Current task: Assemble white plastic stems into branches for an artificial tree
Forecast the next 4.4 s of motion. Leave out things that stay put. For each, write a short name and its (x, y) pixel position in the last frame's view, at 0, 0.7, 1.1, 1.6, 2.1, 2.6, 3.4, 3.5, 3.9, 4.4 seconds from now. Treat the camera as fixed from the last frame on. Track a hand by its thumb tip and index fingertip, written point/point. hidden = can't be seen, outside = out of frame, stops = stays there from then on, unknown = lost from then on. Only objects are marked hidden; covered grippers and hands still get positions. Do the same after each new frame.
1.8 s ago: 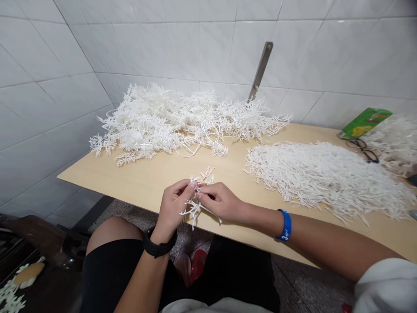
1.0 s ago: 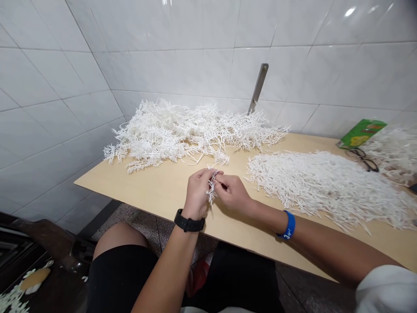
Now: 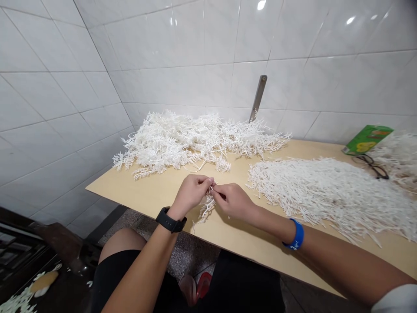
small white plastic branched stem: (208, 201) (208, 198) (211, 195) (204, 220) (206, 201) (165, 186) (178, 187) (185, 195) (199, 227) hidden
left hand: (216, 180)/(215, 193) (199, 174)/(199, 177) (208, 180)/(213, 185) (179, 169)/(182, 179) (192, 183)/(198, 178) (158, 178)/(165, 180) (172, 177)/(178, 184) (182, 181)/(185, 191) (202, 217)/(203, 215) (185, 194)/(187, 190)
right hand: (212, 192)/(217, 203) (212, 186)/(220, 200) (212, 185)/(221, 197) (205, 211)/(219, 224) (211, 187)/(211, 200) (193, 217)/(191, 191) (252, 189)/(249, 177) (244, 187)/(240, 174) (206, 222)/(209, 232) (223, 165)/(226, 163)

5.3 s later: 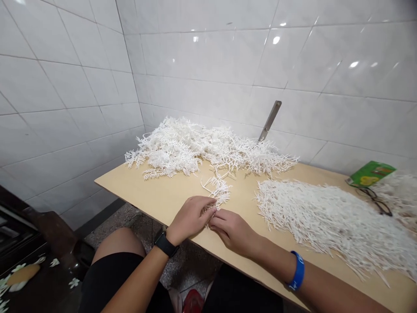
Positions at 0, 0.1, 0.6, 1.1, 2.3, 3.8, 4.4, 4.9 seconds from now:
white plastic leafy sprig: (216, 207) (212, 213) (216, 205) (211, 209) (213, 216) (197, 204) (200, 214) (198, 208)
tangled white plastic stem cluster: (220, 187) (219, 187) (233, 183) (233, 183) (231, 188) (230, 191) (224, 197) (228, 199)
left hand: (214, 209)/(217, 203) (212, 209)/(216, 204) (211, 211)/(212, 202) (206, 205)/(206, 207) (221, 233)/(215, 193) (204, 209)/(203, 204) (209, 213)/(209, 207) (204, 206)/(200, 212)
right hand: (212, 225)/(210, 232) (214, 224)/(212, 230) (222, 211)/(217, 200) (219, 213)/(216, 213) (226, 204)/(219, 200) (219, 211)/(214, 208) (215, 212)/(220, 215) (215, 217)/(220, 225)

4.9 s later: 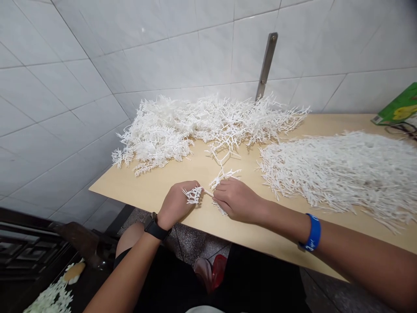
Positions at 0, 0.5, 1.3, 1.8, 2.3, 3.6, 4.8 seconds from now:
white plastic leafy sprig: (194, 195) (170, 187) (189, 190) (218, 177) (203, 187) (192, 191) (184, 186)
tangled white plastic stem cluster: (223, 178) (220, 173) (230, 160) stops
left hand: (200, 191)/(197, 198) (181, 181)/(181, 184) (199, 185)/(196, 177) (189, 180)/(197, 171) (212, 188)/(218, 187) (198, 187)/(199, 188) (191, 181)/(202, 178)
right hand: (213, 200)/(221, 206) (220, 181)/(214, 179) (222, 185)/(214, 181) (219, 181)/(220, 189) (210, 201)/(216, 216) (210, 204)/(225, 213) (234, 182)/(225, 171)

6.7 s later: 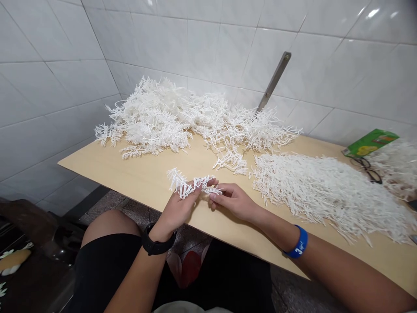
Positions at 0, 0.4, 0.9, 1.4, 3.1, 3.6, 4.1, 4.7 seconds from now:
white plastic leafy sprig: (191, 184) (190, 187) (177, 179) (184, 179) (211, 195) (231, 243) (224, 234) (169, 174)
left hand: (204, 185)/(212, 182) (198, 188)/(201, 183) (187, 175)/(194, 178) (193, 179)/(203, 179) (209, 192)/(216, 178) (227, 221)/(244, 211) (227, 217)/(241, 203) (168, 166)/(186, 161)
right hand: (209, 197)/(212, 208) (208, 202)/(217, 216) (212, 203)/(226, 208) (215, 189)/(216, 196) (220, 191)/(213, 191) unknown

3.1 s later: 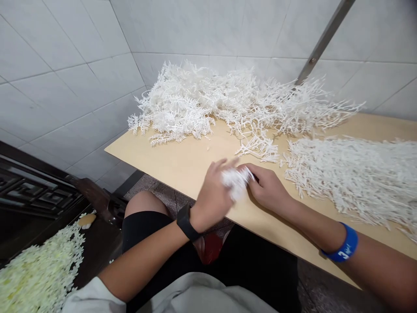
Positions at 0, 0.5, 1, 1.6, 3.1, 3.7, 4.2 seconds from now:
white plastic leafy sprig: (236, 181) (257, 231) (250, 221) (193, 158) (192, 162) (192, 162) (199, 165)
tangled white plastic stem cluster: (259, 146) (259, 146) (259, 146) (259, 146) (252, 126) (257, 138) (257, 138)
left hand: (234, 177)/(242, 164) (253, 209)/(274, 200) (254, 205)/(271, 191) (192, 150)/(209, 145) (199, 154)/(214, 153) (201, 155)/(215, 153) (211, 159)/(225, 158)

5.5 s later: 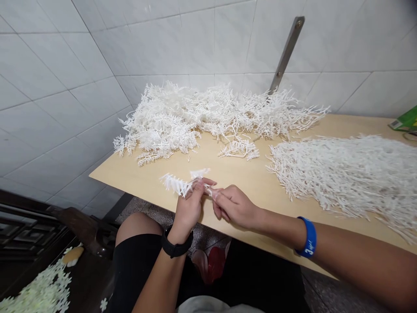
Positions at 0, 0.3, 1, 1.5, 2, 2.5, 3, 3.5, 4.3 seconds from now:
white plastic leafy sprig: (186, 183) (180, 183) (175, 181) (177, 180) (176, 181) (209, 192) (228, 187) (221, 190) (224, 190)
left hand: (200, 177)/(211, 185) (195, 176)/(208, 174) (195, 177)/(200, 170) (197, 178)/(204, 172) (197, 178)/(204, 173) (227, 202)/(236, 204) (224, 192)/(222, 179) (224, 191)/(234, 183) (227, 192)/(236, 182)
right hand: (209, 199)/(220, 225) (213, 189)/(211, 209) (214, 192)/(227, 196) (223, 180)/(227, 188) (235, 194)/(234, 174) (224, 203)/(213, 182) (230, 188)/(231, 189) (226, 202)/(224, 203) (227, 203)/(237, 208)

